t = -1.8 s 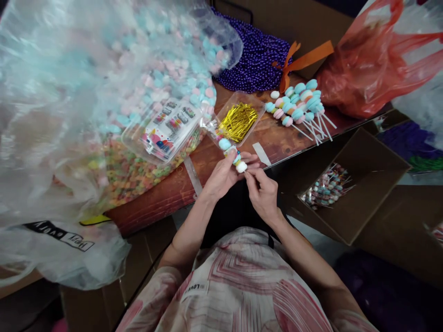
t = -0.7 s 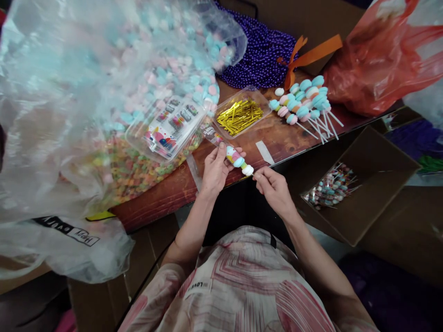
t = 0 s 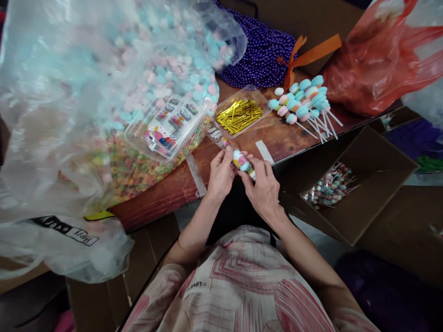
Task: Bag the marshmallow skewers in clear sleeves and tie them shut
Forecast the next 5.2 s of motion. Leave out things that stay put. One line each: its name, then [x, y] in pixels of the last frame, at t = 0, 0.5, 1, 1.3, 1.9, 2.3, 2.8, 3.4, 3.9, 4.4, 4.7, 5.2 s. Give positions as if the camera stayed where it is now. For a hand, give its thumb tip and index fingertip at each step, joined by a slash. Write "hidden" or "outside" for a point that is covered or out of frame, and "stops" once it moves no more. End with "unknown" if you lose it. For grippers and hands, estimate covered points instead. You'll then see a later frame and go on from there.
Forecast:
pastel marshmallow skewer: [244, 164] [245, 161] [243, 162] [238, 157] [231, 156] [233, 151] [229, 147] [228, 141] [218, 140] [203, 133] [203, 134] [221, 134]
clear printed sleeve: [228, 148] [228, 147] [226, 145] [223, 143] [220, 143] [226, 141] [225, 142] [228, 141] [218, 140] [203, 133] [203, 134] [221, 134]
left hand: [232, 143]/[237, 151] [235, 145]/[239, 151] [230, 142]/[235, 149] [234, 145]/[239, 151] [234, 144]/[238, 150] [228, 141]/[240, 148] [234, 145]/[241, 150] [243, 154]/[247, 155] [236, 157]/[242, 155] [211, 151]/[218, 149] [208, 149]/[207, 159] [217, 151]/[213, 153]
right hand: [240, 171]/[246, 159] [246, 166]/[245, 167] [248, 170]/[246, 166] [243, 170]/[237, 165] [248, 176]/[244, 181] [248, 172]/[245, 176] [246, 170]/[241, 174] [244, 173]/[243, 183] [238, 160]/[238, 173] [237, 126]/[233, 131] [238, 118]/[235, 120] [227, 149]/[230, 156]

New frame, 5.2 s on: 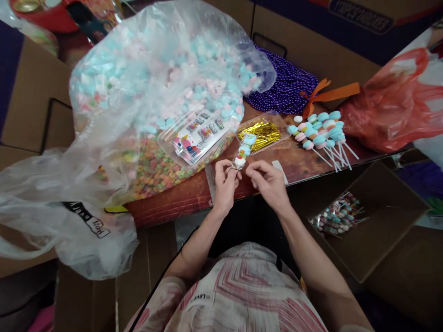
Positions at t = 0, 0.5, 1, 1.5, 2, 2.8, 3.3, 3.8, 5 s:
pastel marshmallow skewer: [244, 151] [265, 158] [264, 160] [264, 159] [274, 161] [323, 197] hidden hidden hidden
clear printed sleeve: [244, 151] [265, 158] [264, 160] [264, 159] [274, 161] [323, 197] hidden hidden hidden
gold twist tie: [244, 172] [249, 173] [256, 182] [260, 180] [266, 179] hidden hidden hidden hidden
clear printed sleeve: hidden hidden hidden hidden hidden hidden [202, 133] [229, 152] [273, 171]
left hand: [238, 166]/[233, 167] [255, 174]/[249, 177] [259, 174]/[253, 180] [262, 174]/[256, 177] [268, 174]/[267, 178] [319, 211]/[313, 217] [204, 136]/[206, 133] [233, 133]/[230, 142] [252, 168]/[274, 171]
right hand: [249, 166]/[250, 172] [255, 175]/[258, 183] [258, 180]/[262, 184] [266, 180]/[259, 181] [270, 183]/[265, 185] [313, 224]/[311, 224] [301, 201]/[300, 198] [268, 196]/[269, 187] [263, 188]/[260, 182]

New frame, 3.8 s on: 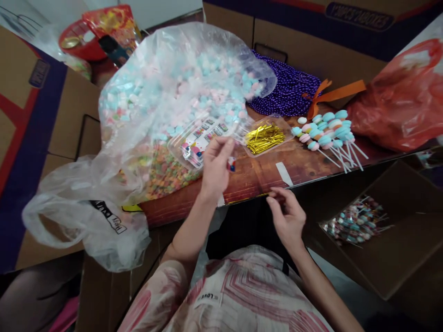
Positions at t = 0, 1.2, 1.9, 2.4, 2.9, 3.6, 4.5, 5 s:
clear printed sleeve: [229, 155] [274, 172] [275, 179] [272, 186] [271, 176] [260, 166] [256, 167] [256, 169]
pastel marshmallow skewer: hidden hidden hidden hidden [313, 139] [303, 142] [297, 185] [283, 186]
left hand: [232, 137]/[230, 145] [252, 169]/[275, 173] [261, 175]/[260, 174] [274, 174]/[271, 184] [269, 166]/[265, 170] [253, 157]/[250, 161] [250, 156]/[248, 161] [256, 161]/[255, 163]
right hand: [270, 197]/[271, 189] [264, 189]/[261, 184] [288, 183]/[289, 186] [293, 182]/[291, 198] [296, 176]/[295, 196] [319, 157]/[314, 160] [315, 203]/[308, 204] [299, 200]/[295, 203]

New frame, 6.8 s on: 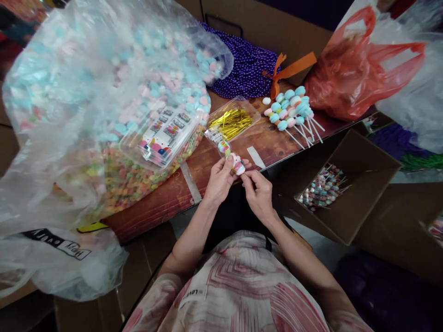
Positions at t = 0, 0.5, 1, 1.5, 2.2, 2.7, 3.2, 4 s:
pastel marshmallow skewer: [233, 159] [231, 156] [227, 158] [226, 155] [225, 153] [224, 155] [224, 151] [225, 143]
left hand: [234, 152]/[238, 157] [234, 154]/[238, 157] [225, 149]/[232, 153] [236, 155]/[237, 158] [229, 149]/[233, 150] [234, 152]/[232, 156] [234, 153]/[236, 161] [230, 163]/[230, 174]
right hand: [244, 176]/[241, 182] [239, 172]/[237, 179] [237, 174]/[237, 182] [237, 171]/[237, 180] [236, 164]/[238, 178] [237, 168]/[239, 176] [239, 164]/[238, 174] [233, 177]/[231, 188]

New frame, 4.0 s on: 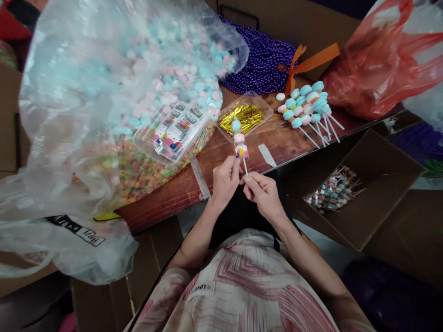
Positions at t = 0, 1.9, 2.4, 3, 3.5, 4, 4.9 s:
clear printed sleeve: [239, 140] [212, 133] [221, 132] [246, 135] [252, 140] [256, 144] [259, 175]
pastel marshmallow skewer: [239, 139] [212, 133] [221, 132] [246, 135] [252, 140] [256, 144] [258, 179]
gold twist tie: hidden hidden [240, 136] [242, 157] [244, 164] [246, 163] [260, 162]
left hand: [241, 160]/[241, 171] [216, 148]/[215, 154] [221, 148]/[218, 151] [242, 158]/[238, 160] [248, 159]/[242, 164] [248, 160]/[246, 159] unknown

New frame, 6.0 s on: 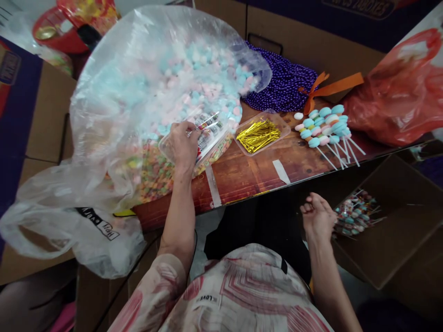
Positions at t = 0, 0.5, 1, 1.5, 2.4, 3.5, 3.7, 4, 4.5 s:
clear printed sleeve: [203, 127] [219, 160] [227, 177] [226, 176] [267, 178] [274, 161] [266, 159] [259, 158] [253, 159]
pastel marshmallow skewer: hidden hidden hidden hidden hidden hidden [343, 123] [344, 125] [296, 173]
left hand: [196, 132]/[196, 131] [203, 131]/[201, 129] [227, 185]/[224, 174] [224, 172]/[226, 177] [278, 178]/[270, 177] [266, 151]/[259, 156] [255, 147]/[249, 154] [245, 148]/[245, 154] [243, 148]/[241, 155]
right hand: [312, 196]/[313, 195] [294, 192]/[293, 191] [243, 188]/[242, 183] [241, 176]/[239, 171] [282, 185]/[280, 189] [308, 151]/[310, 167] [340, 135]/[338, 138] [348, 153]/[340, 156] [324, 191]/[314, 192]

